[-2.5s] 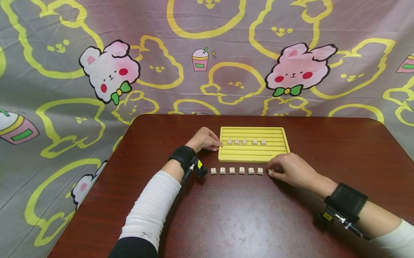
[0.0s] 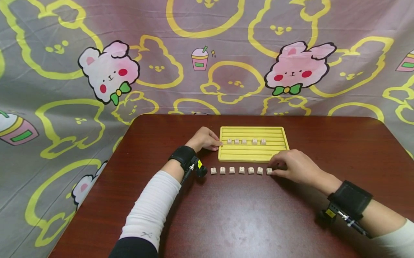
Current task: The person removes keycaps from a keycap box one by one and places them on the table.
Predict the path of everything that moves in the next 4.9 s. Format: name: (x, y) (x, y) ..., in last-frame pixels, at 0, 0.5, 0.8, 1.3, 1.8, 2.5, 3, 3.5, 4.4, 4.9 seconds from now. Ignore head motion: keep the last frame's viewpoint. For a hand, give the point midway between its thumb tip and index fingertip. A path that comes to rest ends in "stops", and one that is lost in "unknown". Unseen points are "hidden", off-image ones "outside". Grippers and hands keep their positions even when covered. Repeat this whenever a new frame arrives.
right hand: (259, 169) (262, 165) (263, 156) (260, 146) (256, 142) (252, 142) stops

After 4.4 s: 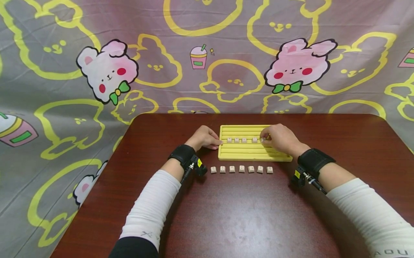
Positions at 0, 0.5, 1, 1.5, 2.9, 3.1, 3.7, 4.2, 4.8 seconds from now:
beige keycap: (263, 140) (263, 140) (263, 140) (265, 139) (270, 141) (271, 143) (275, 149) (278, 157) (278, 163)
right hand: (251, 140) (251, 140) (252, 140) (253, 140) (258, 143) (259, 144) (263, 150) (265, 158) (266, 164)

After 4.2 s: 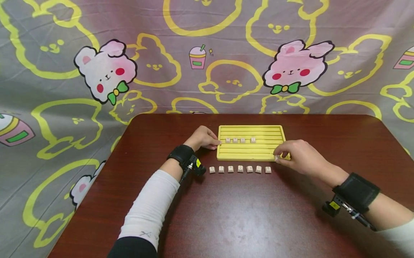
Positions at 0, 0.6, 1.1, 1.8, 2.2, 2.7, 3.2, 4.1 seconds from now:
beige keycap: (276, 157) (277, 163) (277, 167) (277, 169) stops
right hand: (264, 158) (264, 164) (264, 167) (263, 169) (264, 169) (263, 169) (264, 169) (260, 152)

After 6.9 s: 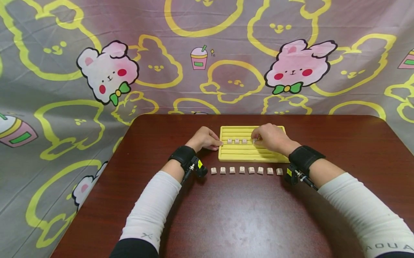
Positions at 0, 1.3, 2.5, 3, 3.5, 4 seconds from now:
beige keycap: (255, 141) (257, 140) (271, 144) (275, 148) (281, 152) (286, 159)
right hand: (243, 141) (246, 140) (258, 145) (262, 149) (268, 154) (273, 160)

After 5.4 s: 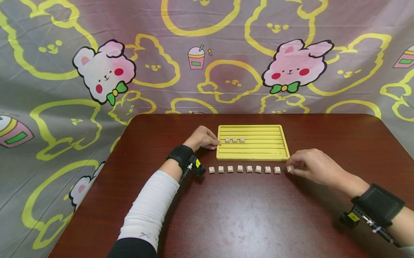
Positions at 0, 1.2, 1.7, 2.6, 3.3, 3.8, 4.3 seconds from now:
right hand: (276, 168) (273, 171) (273, 170) (272, 169) (272, 170) (273, 164) (260, 154)

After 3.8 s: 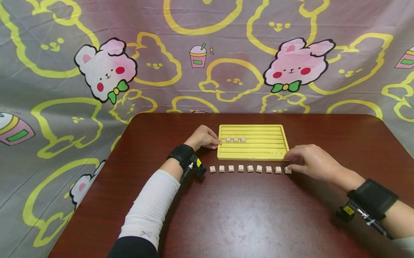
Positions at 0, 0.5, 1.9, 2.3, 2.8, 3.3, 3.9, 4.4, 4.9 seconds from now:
beige keycap: (243, 140) (243, 140) (243, 140) (243, 140) (243, 140) (243, 140) (245, 138) (251, 139) (258, 139)
right hand: (274, 163) (262, 152) (235, 139) (232, 139) (230, 139) (230, 140) (232, 138) (239, 138) (246, 139)

